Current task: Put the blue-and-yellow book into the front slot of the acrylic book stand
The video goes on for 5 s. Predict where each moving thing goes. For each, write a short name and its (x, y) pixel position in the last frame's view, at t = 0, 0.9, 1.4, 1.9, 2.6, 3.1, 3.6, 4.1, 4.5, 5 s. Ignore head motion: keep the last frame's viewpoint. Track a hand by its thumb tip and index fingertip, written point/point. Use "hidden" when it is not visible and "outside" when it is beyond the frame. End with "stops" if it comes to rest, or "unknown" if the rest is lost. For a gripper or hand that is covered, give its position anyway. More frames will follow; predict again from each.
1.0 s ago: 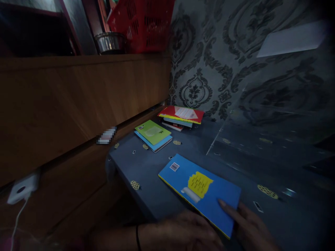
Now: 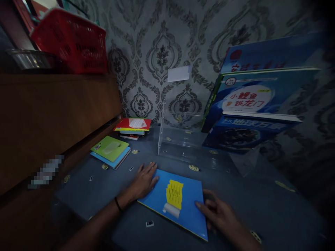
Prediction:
blue-and-yellow book: (175, 199) (173, 198) (168, 183) (176, 191) (175, 186) (185, 172) (186, 181) (189, 200) (186, 201) (187, 203)
left hand: (158, 177)/(159, 166) (158, 180)/(162, 170) (167, 203)/(171, 192) (169, 207)/(164, 199) (157, 193)/(157, 188) (161, 158)/(162, 159) (167, 168)/(164, 167) (178, 182)/(175, 184) (174, 189)/(168, 194) (176, 179)/(178, 170)
right hand: (195, 199)/(194, 194) (178, 187)/(174, 176) unknown

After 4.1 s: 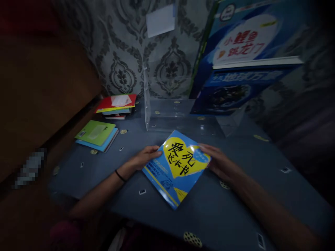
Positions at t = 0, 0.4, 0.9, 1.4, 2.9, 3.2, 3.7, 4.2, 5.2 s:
left hand: (164, 153)/(162, 155) (161, 160)/(158, 164) (164, 150)/(166, 141) (171, 143)/(173, 140) (168, 143)/(170, 144) (168, 143)/(170, 142) (168, 143)/(172, 144) (168, 146)/(175, 145) (168, 145)/(176, 145)
right hand: (195, 146)/(190, 147) (190, 147)/(189, 148) (189, 148)/(187, 149) (193, 148)/(188, 151) (177, 151)/(174, 142) (181, 158)/(177, 146) (182, 159)/(178, 147) (186, 157)/(181, 149) (184, 153)/(180, 143)

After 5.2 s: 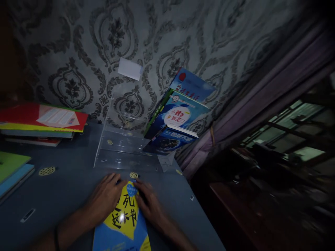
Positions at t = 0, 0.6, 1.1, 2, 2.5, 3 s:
left hand: (119, 187)/(128, 185) (124, 185)/(132, 181) (131, 184)/(134, 185) (151, 163)/(148, 155) (166, 134)/(157, 134) (162, 131)/(154, 134)

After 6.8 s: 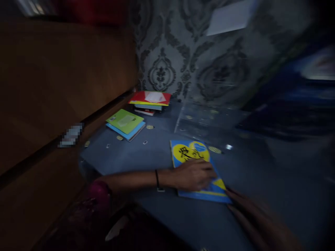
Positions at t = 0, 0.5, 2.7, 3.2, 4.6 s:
blue-and-yellow book: (196, 169) (200, 169) (190, 175) (188, 171) (193, 182)
left hand: (211, 179)/(215, 176) (213, 176)/(222, 177) unknown

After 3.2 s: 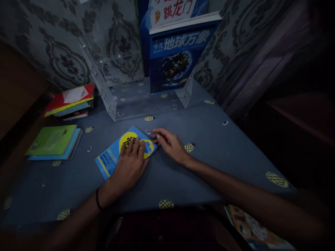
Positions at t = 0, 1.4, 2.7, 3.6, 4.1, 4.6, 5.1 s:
blue-and-yellow book: (126, 155) (130, 167) (137, 159) (140, 160) stops
left hand: (147, 156)/(144, 141) (132, 147)/(122, 139) (125, 136)/(130, 130) (132, 146)/(143, 138) (145, 160)/(163, 153) (145, 155)/(160, 150) (136, 141)/(143, 140)
right hand: (156, 135)/(150, 132) (148, 156)/(142, 141) (152, 143)/(146, 141) (155, 134)/(148, 135) (155, 134)/(148, 135) (153, 141)/(148, 136) (155, 139)/(149, 131)

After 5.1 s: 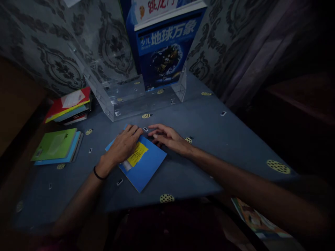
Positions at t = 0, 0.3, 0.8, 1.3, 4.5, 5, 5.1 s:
blue-and-yellow book: (136, 157) (136, 157) (136, 157) (127, 163) (127, 116) stops
left hand: (134, 139)/(141, 138) (132, 139)/(139, 140) (126, 176)/(131, 154) (124, 182)/(129, 156) (132, 128)/(135, 127) (132, 128)/(134, 126) unknown
right hand: (152, 136)/(146, 129) (151, 138)/(145, 131) (150, 140)/(145, 135) (145, 148)/(139, 142) unknown

